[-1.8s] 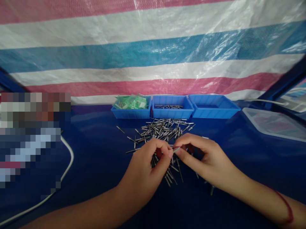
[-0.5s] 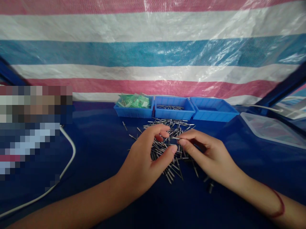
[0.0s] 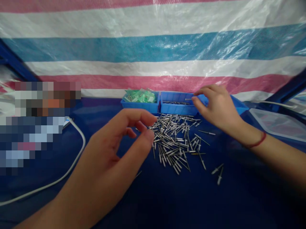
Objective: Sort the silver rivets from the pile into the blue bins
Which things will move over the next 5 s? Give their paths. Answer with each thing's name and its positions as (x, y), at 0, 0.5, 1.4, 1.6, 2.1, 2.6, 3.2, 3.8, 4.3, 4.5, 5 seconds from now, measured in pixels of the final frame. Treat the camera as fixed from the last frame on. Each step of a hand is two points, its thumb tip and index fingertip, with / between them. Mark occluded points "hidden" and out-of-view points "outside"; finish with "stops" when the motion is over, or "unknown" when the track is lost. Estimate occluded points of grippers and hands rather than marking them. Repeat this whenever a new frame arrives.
pile of silver rivets: (173, 139) (166, 137) (171, 139) (171, 139) (175, 140) (176, 139) (175, 132) (176, 131) (178, 129) stops
silver rivet: hidden hidden hidden hidden hidden hidden hidden hidden (182, 131) (182, 135) (188, 138)
left hand: (149, 132)/(154, 123) (147, 170)/(143, 135) (156, 148)/(157, 140) (156, 150)/(154, 135) (150, 136)/(141, 116) (159, 181)/(163, 125) (177, 139)/(177, 119) (175, 133)/(178, 124) (178, 133)/(180, 132) (179, 137)/(181, 135) (183, 140)/(186, 142)
right hand: (194, 97)/(192, 98) (170, 143)/(167, 119) (179, 129)/(174, 123) (186, 133)/(181, 118) (218, 182)/(221, 133) (193, 171)/(197, 121) (181, 137)/(173, 131) (186, 130)/(180, 126) (187, 137)/(185, 131) (190, 139)/(188, 136) (192, 141)/(191, 139)

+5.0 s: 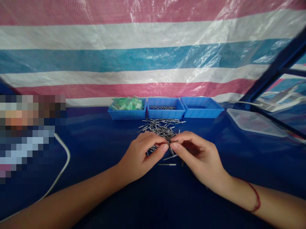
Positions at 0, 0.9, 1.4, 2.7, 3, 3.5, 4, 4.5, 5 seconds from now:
silver rivet: (170, 143) (166, 138) hidden hidden hidden hidden hidden hidden hidden
silver rivet: hidden hidden hidden (166, 143) (167, 143) (165, 143) (169, 139) (177, 120) hidden
left hand: (165, 146)/(169, 147) (160, 142)/(160, 139) (160, 143)/(164, 141) (162, 142)/(162, 145) (164, 146)/(167, 143) (163, 142)/(164, 142) (160, 141)/(163, 138) (160, 143)/(163, 130) (164, 152)/(164, 154)
right hand: (172, 146)/(172, 144) (171, 139)/(169, 141) (195, 109)/(196, 106) (170, 147)/(165, 143) (171, 145)/(166, 144) (169, 147)/(165, 147) (174, 141)/(171, 141) (184, 124)/(182, 126) (202, 107)/(203, 110)

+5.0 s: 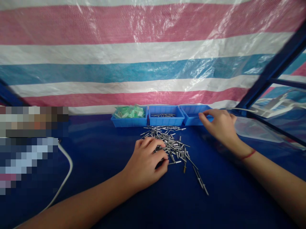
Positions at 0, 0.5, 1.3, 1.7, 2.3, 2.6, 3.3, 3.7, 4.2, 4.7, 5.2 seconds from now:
silver rivet: hidden hidden (167, 151) (168, 148) (171, 145) (172, 147) hidden hidden hidden hidden hidden
left hand: (166, 159)/(166, 161) (172, 162)/(169, 163) (164, 150)/(165, 152) (163, 148)/(164, 150) (162, 148)/(164, 149) (164, 150)/(166, 151) (161, 160)/(161, 157) (157, 161)/(155, 162) (164, 156)/(163, 158) (162, 151)/(164, 150) (162, 150)/(164, 151)
right hand: (200, 114)/(201, 117) (172, 147)/(172, 148) (170, 155)/(163, 153) (172, 151)/(167, 149) (176, 147)/(172, 147) (175, 150)/(173, 150) (202, 113)/(197, 111) (191, 124)/(185, 119) (170, 161)/(168, 160) (171, 154)/(170, 158) (171, 155)/(168, 157)

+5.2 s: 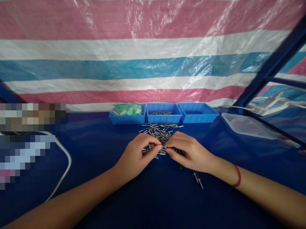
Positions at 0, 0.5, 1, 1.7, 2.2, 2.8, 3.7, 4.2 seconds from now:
left hand: (159, 147)/(161, 147) (158, 146)/(160, 147) (160, 147)/(161, 148) (160, 157)/(164, 155) (162, 152)/(162, 154) (164, 153)/(163, 148) (161, 148)/(160, 148) (159, 147)/(161, 146)
right hand: (168, 151)/(164, 153) (169, 148)/(166, 150) (172, 150)/(168, 150) (197, 111)/(198, 107) (172, 146)/(167, 145) (168, 152)/(166, 154) (167, 150)/(162, 153) (167, 150)/(163, 151)

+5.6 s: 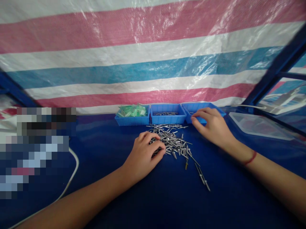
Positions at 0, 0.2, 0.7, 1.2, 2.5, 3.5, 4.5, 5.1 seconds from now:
silver rivet: hidden hidden (168, 151) (168, 150) (206, 107) hidden hidden hidden
left hand: (163, 150)/(165, 150) (164, 149)/(167, 148) (167, 150)/(170, 147) (167, 150)/(168, 149) (163, 149)/(168, 149) (167, 152)/(168, 151) (170, 152)/(170, 153) (165, 150)/(165, 150)
right hand: (193, 119)/(191, 119) (180, 136)/(178, 136) (169, 156)/(165, 151) (170, 153)/(166, 154) (203, 108)/(202, 109) (172, 156)/(167, 152) (173, 150)/(171, 151) (171, 147)/(168, 150)

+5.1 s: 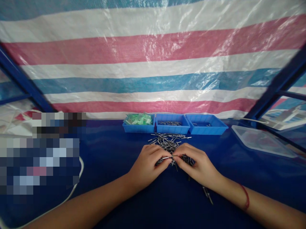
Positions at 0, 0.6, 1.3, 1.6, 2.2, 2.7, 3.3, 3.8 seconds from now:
silver rivet: (169, 157) (199, 117) hidden hidden hidden hidden hidden hidden
silver rivet: hidden hidden hidden hidden (166, 148) (168, 149) (167, 145) (183, 124)
left hand: (170, 160)/(171, 160) (166, 159)/(170, 157) (166, 155)/(169, 147) (161, 148)/(167, 142) (169, 152)/(171, 150) (168, 151)/(168, 149) (165, 147)/(166, 145) (166, 149)/(166, 138)
right hand: (176, 158)/(173, 160) (200, 123)/(200, 124) (173, 152)/(172, 150) (170, 150)/(168, 152) (169, 151)/(166, 150) (170, 150)/(168, 149) (171, 148)/(168, 148) (189, 129)/(187, 132)

